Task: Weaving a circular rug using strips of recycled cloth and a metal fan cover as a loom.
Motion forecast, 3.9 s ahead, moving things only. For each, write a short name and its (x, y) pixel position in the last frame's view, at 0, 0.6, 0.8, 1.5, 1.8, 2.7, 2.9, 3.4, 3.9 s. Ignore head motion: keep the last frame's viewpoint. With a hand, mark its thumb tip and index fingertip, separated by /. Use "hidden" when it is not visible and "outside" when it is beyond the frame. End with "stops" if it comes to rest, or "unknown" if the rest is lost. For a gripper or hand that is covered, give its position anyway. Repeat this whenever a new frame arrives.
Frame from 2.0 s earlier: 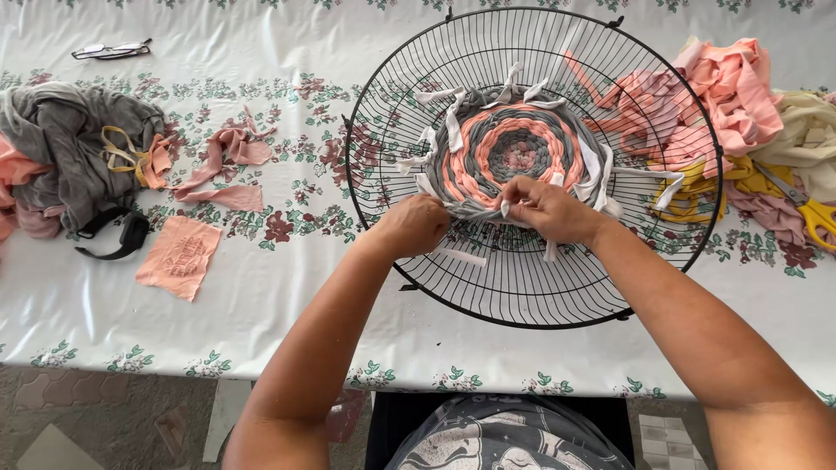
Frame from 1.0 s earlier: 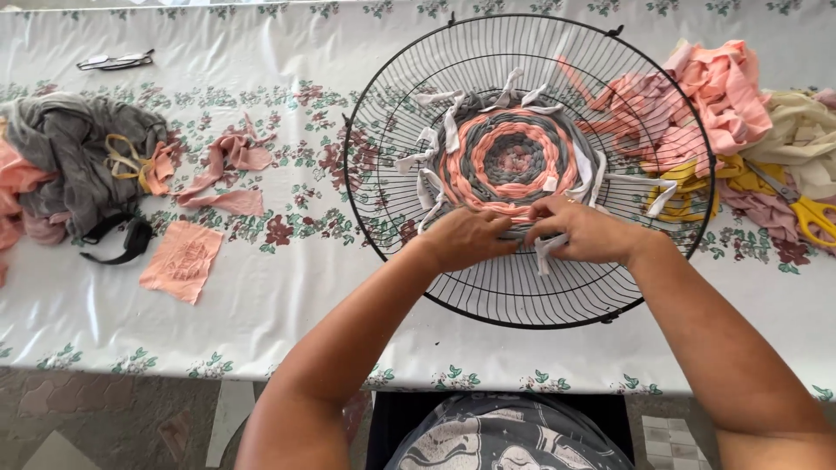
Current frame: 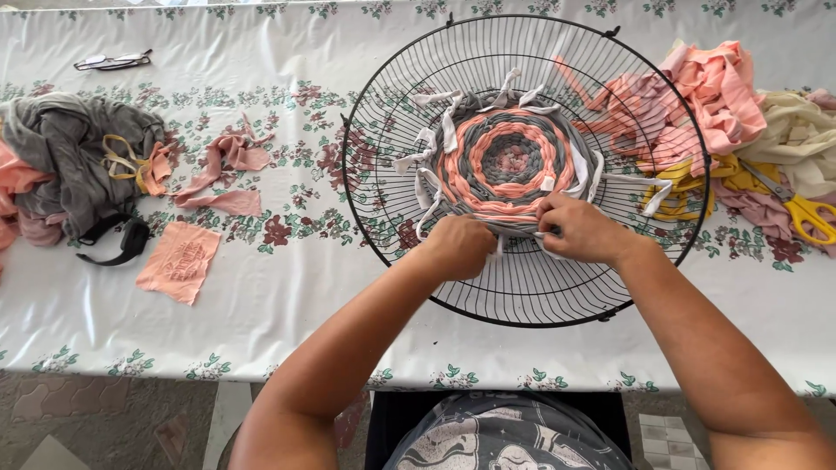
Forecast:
left hand: (475, 254)/(479, 257) (500, 233)/(505, 221) (489, 233)/(492, 202) (491, 236)/(495, 222) (494, 243)/(498, 229) stops
right hand: (547, 242)/(548, 235) (486, 252)/(482, 208) (503, 226)/(497, 222) (534, 215)/(526, 213) (527, 218)/(526, 212) (517, 216)/(515, 212) (523, 213)/(519, 207) (522, 216)/(515, 212) (513, 232)/(501, 207)

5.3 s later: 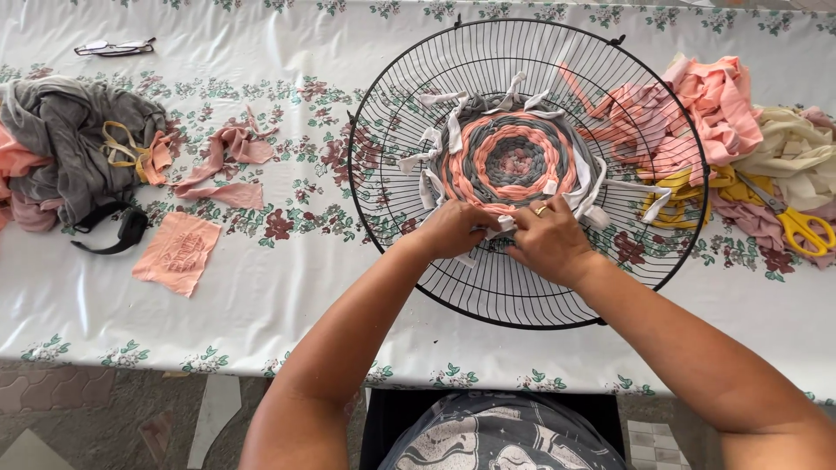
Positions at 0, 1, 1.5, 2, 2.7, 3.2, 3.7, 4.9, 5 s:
left hand: (483, 236)/(495, 234) (502, 241)/(506, 237) (486, 240)/(502, 246) (483, 243)/(498, 235) (507, 250)/(506, 245) (511, 250)/(499, 240) (500, 228)/(488, 252) (494, 246)/(493, 248) (513, 252)/(490, 254)
right hand: (505, 244)/(525, 239) (511, 248)/(502, 246) (538, 256)/(550, 249) (573, 247)/(553, 236) (500, 225)/(495, 214) (505, 252)/(509, 244) (520, 231)/(520, 232) (509, 249)/(507, 233) (509, 245)/(510, 236)

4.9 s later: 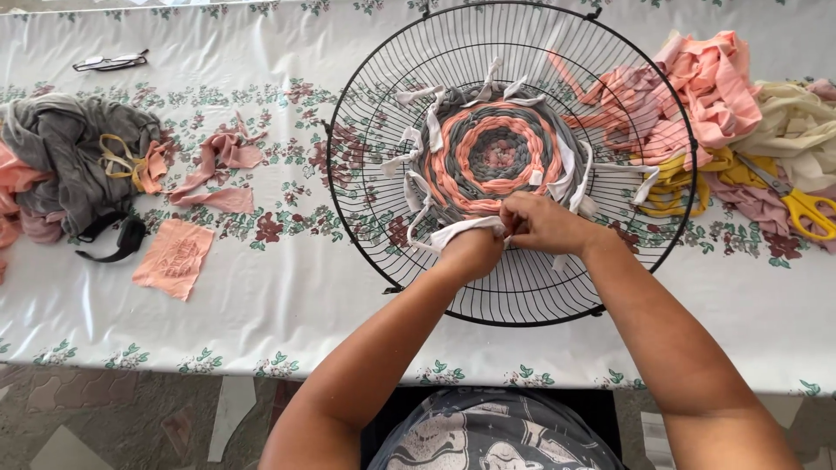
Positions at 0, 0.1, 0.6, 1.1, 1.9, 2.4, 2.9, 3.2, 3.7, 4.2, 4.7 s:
left hand: (498, 241)/(497, 243) (515, 246)/(493, 249) (499, 239)/(485, 242) (493, 231)/(485, 236) (466, 229)/(462, 234) (467, 233)/(457, 231) (525, 222)/(530, 215) (507, 231)/(516, 223) (514, 252)/(527, 254) (515, 241)/(508, 234) (507, 241)/(497, 236)
right hand: (511, 244)/(509, 227) (511, 240)/(512, 231) (505, 237)/(503, 231) (499, 252)/(500, 243) (517, 238)/(517, 236) (531, 237)/(521, 227) (533, 239)/(520, 235) (536, 233)/(523, 234) (524, 223)/(517, 221) (513, 239)/(521, 230) (520, 220)/(511, 219)

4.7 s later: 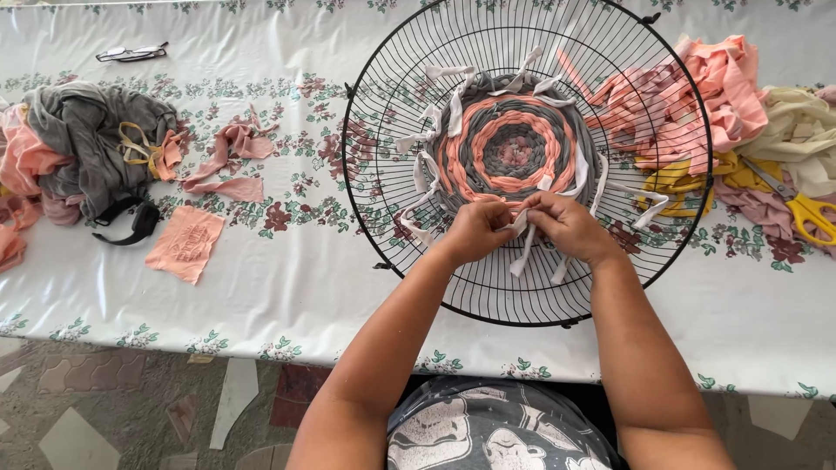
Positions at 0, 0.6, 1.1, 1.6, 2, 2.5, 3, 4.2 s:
left hand: (516, 237)/(506, 232) (516, 225)/(516, 226) (503, 224)/(497, 222) (493, 217)/(492, 221) (499, 214)/(491, 215) (500, 217)/(494, 213) (485, 225)/(482, 222) (487, 235)/(485, 233)
right hand: (530, 216)/(521, 215) (524, 221)/(516, 200) (523, 236)/(523, 224) (506, 248)/(514, 239) (512, 243)/(518, 239) (509, 239)/(511, 229) (538, 246)/(540, 244) (525, 210)/(545, 244)

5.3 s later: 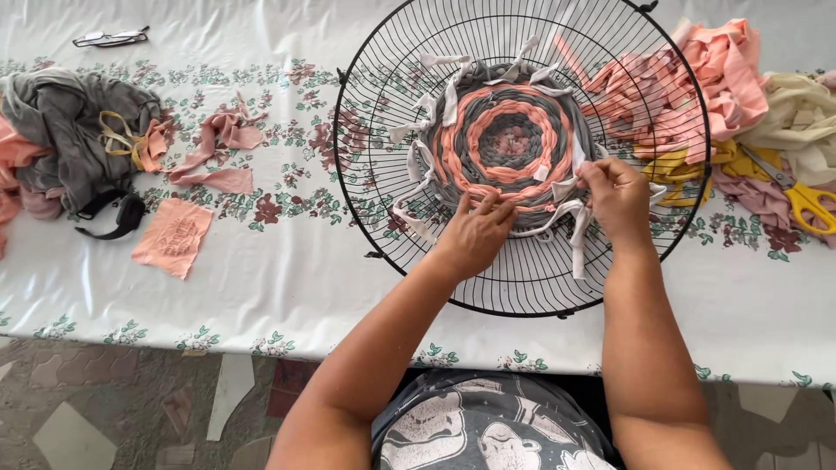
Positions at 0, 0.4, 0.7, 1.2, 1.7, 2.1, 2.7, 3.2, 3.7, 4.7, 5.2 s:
left hand: (492, 233)/(515, 210) (480, 236)/(523, 213) (487, 207)/(498, 203) (434, 210)/(457, 202) (411, 215)/(423, 218) (451, 223)/(459, 230) (435, 230)/(453, 226) (434, 251)/(444, 251) (439, 233)/(443, 223) (461, 222)/(462, 222) (440, 207)/(436, 181)
right hand: (583, 162)/(582, 174) (577, 187)/(586, 161) (576, 189)/(587, 162) (550, 194)/(553, 180) (544, 197)/(555, 181) (547, 193)/(553, 179) (548, 191)/(553, 179) (545, 194)/(555, 181) (462, 249)/(490, 231) (515, 219)/(507, 203) (537, 231)/(504, 202)

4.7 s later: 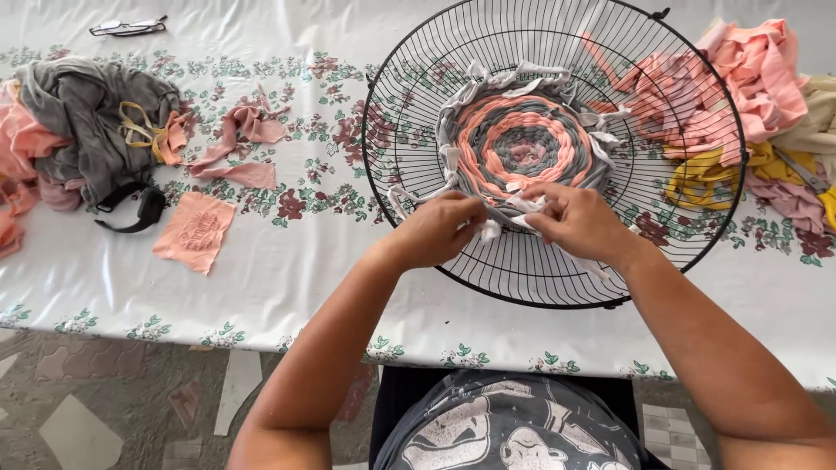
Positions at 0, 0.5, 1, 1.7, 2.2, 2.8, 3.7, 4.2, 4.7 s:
left hand: (474, 225)/(475, 225) (452, 210)/(448, 184) (469, 237)/(478, 218) (478, 218)/(462, 213) (479, 225)/(476, 219) (479, 221)/(475, 199) (446, 239)/(453, 243) (448, 247)/(463, 242) (449, 254)/(461, 248)
right hand: (528, 223)/(520, 207) (553, 236)/(520, 206) (456, 212)/(447, 211) (461, 184)/(460, 192) (486, 209)/(479, 198) (494, 220)/(497, 218) (519, 199)/(516, 197) (505, 250)/(499, 240) (513, 227)/(509, 223)

